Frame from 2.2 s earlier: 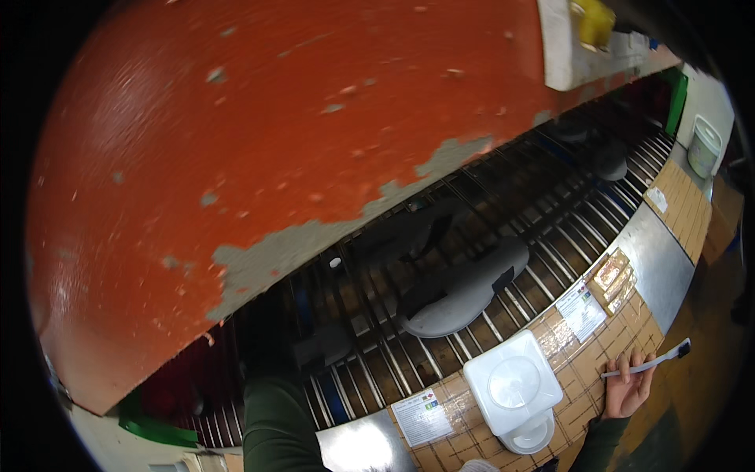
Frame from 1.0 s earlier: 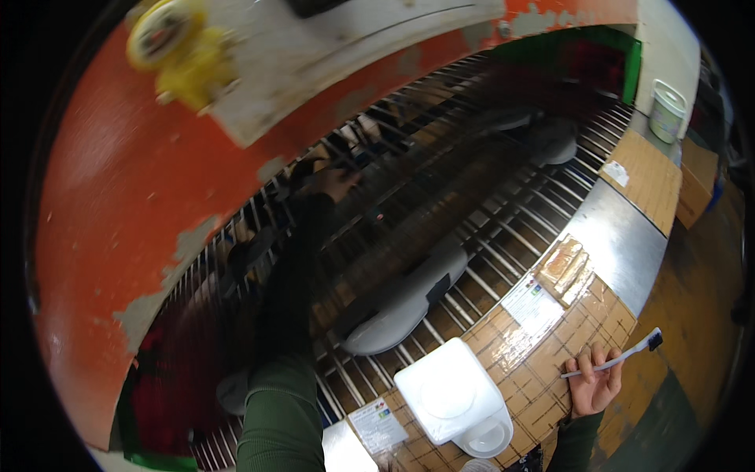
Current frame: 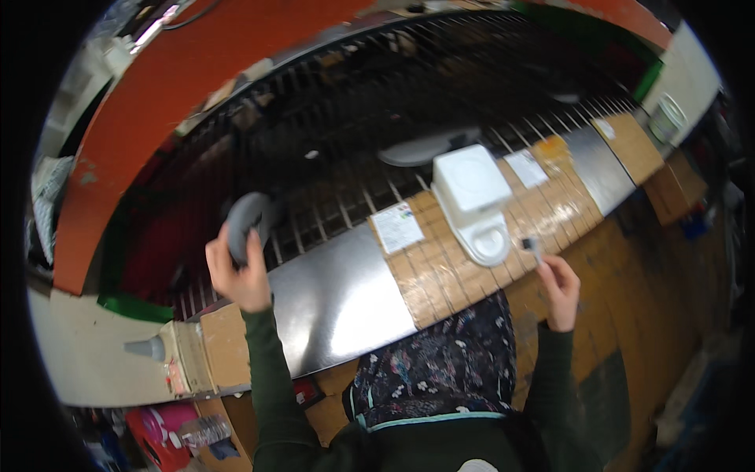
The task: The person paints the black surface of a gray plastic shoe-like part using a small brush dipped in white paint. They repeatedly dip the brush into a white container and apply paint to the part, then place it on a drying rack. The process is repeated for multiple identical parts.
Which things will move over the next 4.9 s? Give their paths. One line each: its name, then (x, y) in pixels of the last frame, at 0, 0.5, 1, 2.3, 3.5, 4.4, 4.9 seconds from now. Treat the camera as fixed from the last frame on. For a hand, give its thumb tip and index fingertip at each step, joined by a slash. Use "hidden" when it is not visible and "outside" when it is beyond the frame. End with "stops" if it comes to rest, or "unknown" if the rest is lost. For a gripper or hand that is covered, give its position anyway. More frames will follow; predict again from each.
small white brush with dark bristles: (541, 264) (526, 252) (529, 251) (425, 255) (440, 207) (437, 218) (437, 223)
gray flip-flop with black strap: (250, 227) (344, 302) (353, 310) (417, 269) (404, 273) (407, 269) (408, 266)
left hand: (254, 240)/(238, 226) (357, 328)/(333, 289) (365, 359)/(353, 321) (374, 337)/(402, 277) (373, 345)/(391, 300) (356, 320)/(378, 269) (349, 305)/(373, 261)
right hand: (543, 264)/(540, 258) (519, 250)/(521, 248) (523, 249)/(526, 251) (422, 257)/(415, 243) (441, 209)/(434, 197) (441, 222)/(430, 210) (439, 227)/(429, 215)

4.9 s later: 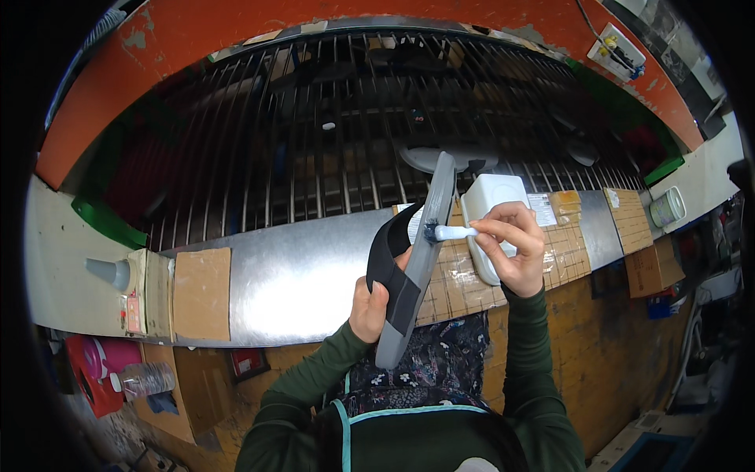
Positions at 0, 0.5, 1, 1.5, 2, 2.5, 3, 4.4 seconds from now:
small white brush with dark bristles: (478, 231) (473, 235) (466, 240) (465, 217) (438, 285) (440, 268) (445, 264) (444, 282)
gray flip-flop with black strap: (413, 262) (414, 253) (411, 244) (413, 255) (386, 250) (388, 254) (394, 253) (392, 243)
left hand: (373, 284)/(394, 248) (369, 265)/(396, 236) (369, 255)/(398, 216) (342, 249)/(405, 225) (337, 250)/(365, 206) (360, 266)/(374, 221) (364, 265)/(383, 225) (361, 253)/(376, 206)
right hand: (477, 235)/(474, 222) (471, 242)/(469, 226) (465, 246)/(464, 233) (469, 225)/(466, 212) (436, 283)/(431, 273) (439, 275)/(440, 261) (445, 271)/(445, 256) (444, 289)/(442, 273)

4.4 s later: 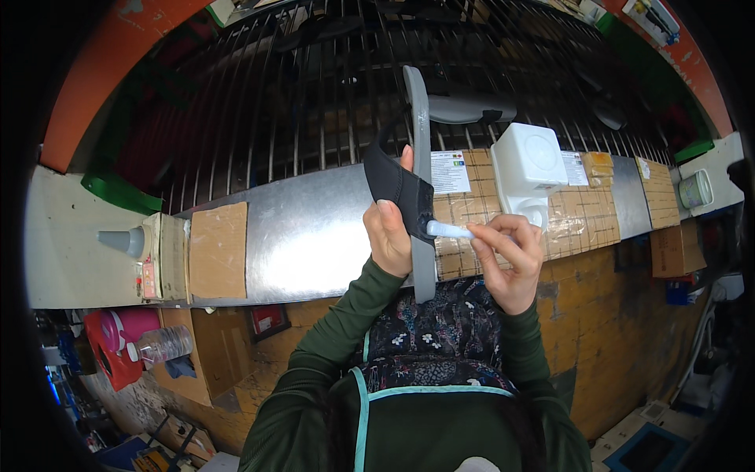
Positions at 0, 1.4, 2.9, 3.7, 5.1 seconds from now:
small white brush with dark bristles: (473, 234) (500, 261) (490, 232) (494, 243) (495, 249)
gray flip-flop with black strap: (418, 189) (409, 183) (417, 187) (413, 181) (404, 173)
left hand: (384, 198)/(401, 150) (441, 266)/(403, 159) (437, 279)/(403, 150) (431, 275)/(400, 145) (427, 244)/(391, 135)
right hand: (473, 241)/(472, 224) (498, 261)/(490, 249) (492, 240)/(492, 223) (499, 248)/(497, 232) (499, 254)/(498, 239)

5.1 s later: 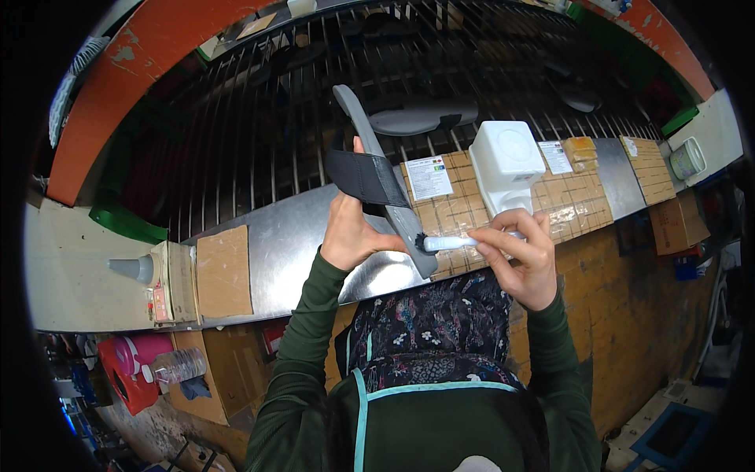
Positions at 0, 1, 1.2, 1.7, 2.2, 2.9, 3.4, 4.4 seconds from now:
small white brush with dark bristles: (474, 242) (474, 244) (474, 244) (476, 227) (479, 210) (484, 206) (483, 204) (488, 215)
gray flip-flop with black strap: (382, 182) (379, 184) (377, 183) (382, 177) (397, 179) (434, 204) (464, 241) (470, 263)
left hand: (413, 246)/(367, 148) (413, 254)/(352, 142) (408, 246)/(351, 141) (405, 217)/(353, 138) (415, 193)/(392, 153) (408, 196)/(445, 191) (410, 201)/(476, 215) (405, 205)/(484, 220)
right hand: (480, 246)/(476, 232) (481, 250)/(475, 236) (480, 248)/(474, 233) (481, 233)/(477, 217) (483, 216)/(477, 200) (484, 212)/(479, 193) (487, 210)/(480, 194) (494, 218)/(487, 207)

